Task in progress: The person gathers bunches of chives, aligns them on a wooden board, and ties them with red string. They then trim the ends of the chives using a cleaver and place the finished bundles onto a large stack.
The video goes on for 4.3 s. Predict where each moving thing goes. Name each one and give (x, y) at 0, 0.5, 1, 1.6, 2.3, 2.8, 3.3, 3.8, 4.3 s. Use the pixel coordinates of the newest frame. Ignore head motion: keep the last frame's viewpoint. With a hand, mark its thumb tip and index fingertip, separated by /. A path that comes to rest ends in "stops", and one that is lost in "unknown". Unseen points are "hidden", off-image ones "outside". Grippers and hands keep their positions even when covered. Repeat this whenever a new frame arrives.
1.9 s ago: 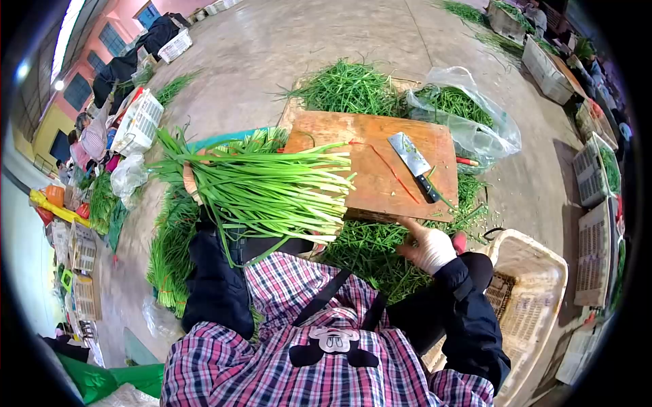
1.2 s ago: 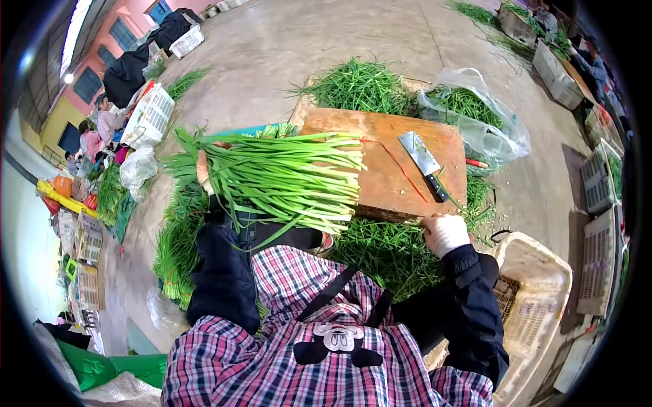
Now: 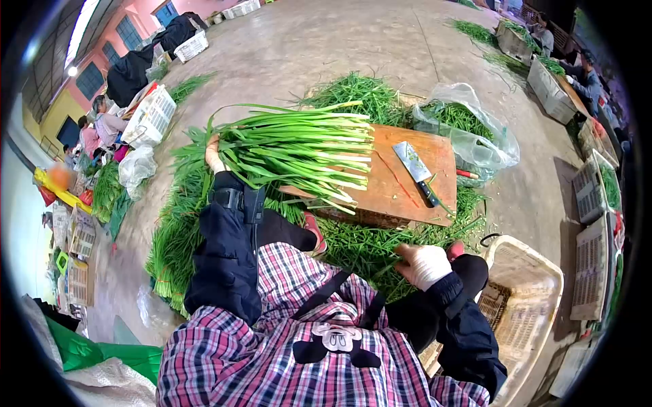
bunch of green chives: (283, 148) (291, 152) (293, 151) (298, 149) (300, 137) (303, 134) (295, 132) stops
left hand: (214, 130)/(230, 124) (220, 135)/(240, 131) (220, 130)/(238, 127) (223, 122)/(245, 121) (225, 124)/(244, 119) (226, 135)/(242, 124) (222, 136)/(239, 124) (223, 138)/(241, 127) (220, 141)/(242, 126)
right hand: (396, 263)/(399, 249) (356, 197)/(349, 190) (394, 246)/(400, 219) (381, 228)/(376, 230) (366, 214)/(355, 201) (351, 205)/(339, 203) (378, 270)/(384, 251) (344, 224)/(343, 238) (362, 218)/(356, 209)

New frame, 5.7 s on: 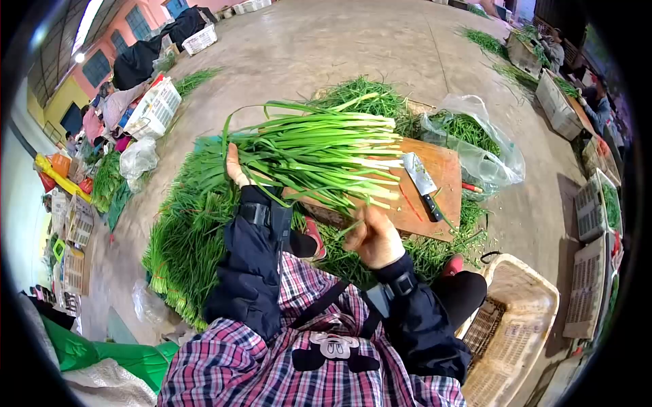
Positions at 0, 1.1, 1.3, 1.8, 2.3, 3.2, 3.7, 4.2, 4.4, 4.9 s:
bunch of green chives: (308, 153) (307, 158) (302, 162) (300, 162) (300, 167) (300, 164) (304, 162) (298, 167) (300, 167) (308, 170)
left hand: (232, 142)/(252, 130) (234, 145)/(251, 138) (230, 146)/(248, 136) (225, 143)/(243, 134) (228, 145)/(245, 135) (224, 153)/(243, 141) (227, 153)/(246, 142) (221, 149)/(237, 140) (223, 148)/(237, 141) (230, 143)/(245, 137)
right hand: (370, 211)/(360, 220) (360, 215)/(358, 205) (365, 265)/(365, 256) (380, 222)/(375, 209) (364, 252)/(375, 242) (351, 211)/(354, 199) (351, 214)/(356, 206) (394, 262)/(397, 254) (409, 207)/(407, 196) (389, 204)/(375, 191)

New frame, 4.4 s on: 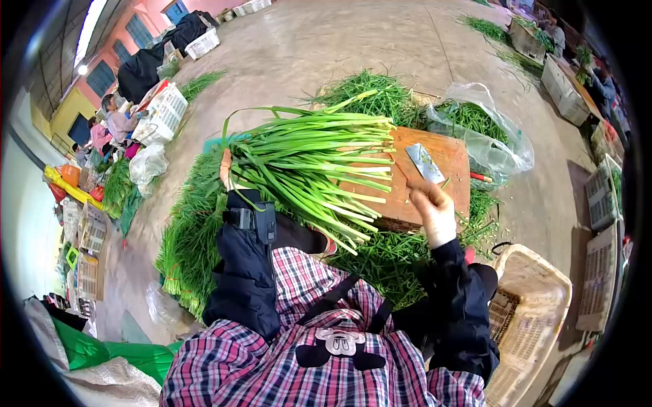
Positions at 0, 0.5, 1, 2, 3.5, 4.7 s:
bunch of green chives: (302, 163) (309, 165) (305, 165) (311, 161) (290, 172) (309, 168)
left hand: (224, 148)/(238, 140) (230, 142)/(244, 136) (231, 140)/(249, 133) (232, 142)/(250, 135) (236, 137)/(248, 131) (245, 132)/(263, 123)
right hand: (411, 198)/(409, 186) (389, 194)/(374, 182) (414, 240)/(410, 228) (364, 214)/(356, 212) (432, 242)/(456, 181) (383, 238)/(391, 229)

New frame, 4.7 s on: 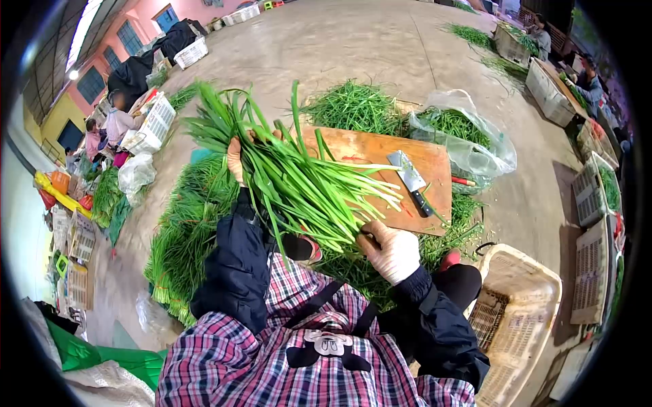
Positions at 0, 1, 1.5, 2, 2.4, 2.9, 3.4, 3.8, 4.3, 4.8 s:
bunch of green chives: (290, 175) (292, 197) (269, 193) (276, 196) (275, 196) (264, 192) (266, 184) (291, 168) (314, 181) (306, 184)
left hand: (231, 141)/(248, 132) (227, 152)/(239, 149) (198, 161)/(212, 165) (208, 170)/(219, 171) (216, 167)/(223, 169) (204, 163)/(218, 151) (213, 154)/(232, 135) (262, 131)/(269, 149) (264, 127)/(280, 137) (243, 147)/(263, 148)
right hand: (361, 239)/(369, 231) (365, 218)/(363, 217) (403, 257)/(402, 245) (355, 230)/(346, 225) (349, 220)/(345, 220) (375, 255)/(374, 260) (377, 246)/(399, 188) (337, 232)/(366, 164) (391, 249)/(395, 241) (340, 255)/(345, 235)

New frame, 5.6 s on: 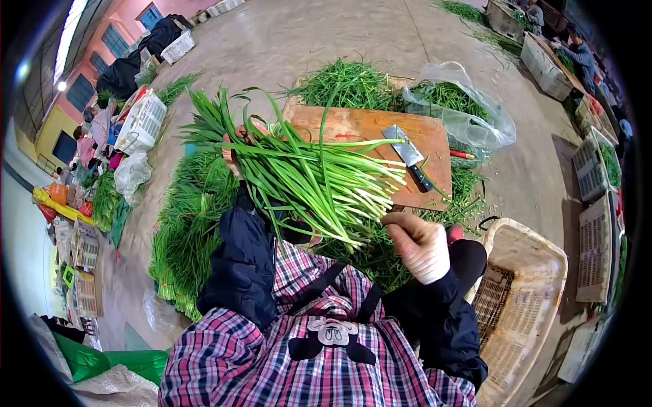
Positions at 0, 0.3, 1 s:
right hand: (393, 227)/(389, 219) (368, 221)/(354, 215) (366, 219)/(363, 205)

